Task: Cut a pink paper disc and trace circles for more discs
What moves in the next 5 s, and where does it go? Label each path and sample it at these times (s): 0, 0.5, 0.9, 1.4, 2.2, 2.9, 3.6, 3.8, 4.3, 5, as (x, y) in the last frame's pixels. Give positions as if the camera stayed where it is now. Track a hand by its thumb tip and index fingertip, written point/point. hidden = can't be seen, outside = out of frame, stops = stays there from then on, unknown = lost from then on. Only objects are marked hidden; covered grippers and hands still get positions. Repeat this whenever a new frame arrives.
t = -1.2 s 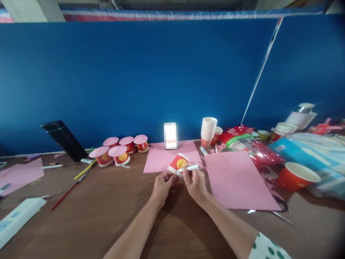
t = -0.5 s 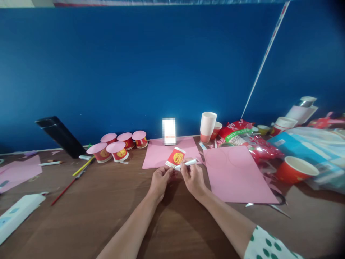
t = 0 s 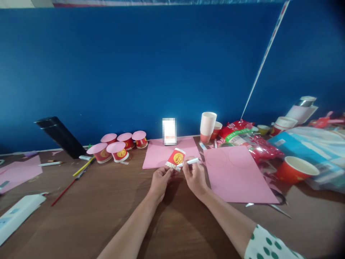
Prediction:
left hand: (175, 168)/(175, 169) (174, 167)/(174, 168) (173, 166)/(174, 166) (169, 165)/(170, 164) (172, 166)/(173, 164) stops
right hand: (185, 162)/(184, 163) (184, 163)/(183, 164) (185, 163)/(183, 166) (189, 160)/(189, 151) (185, 162)/(185, 152) (182, 165)/(180, 169) (182, 165)/(179, 168) (182, 165)/(180, 167) stops

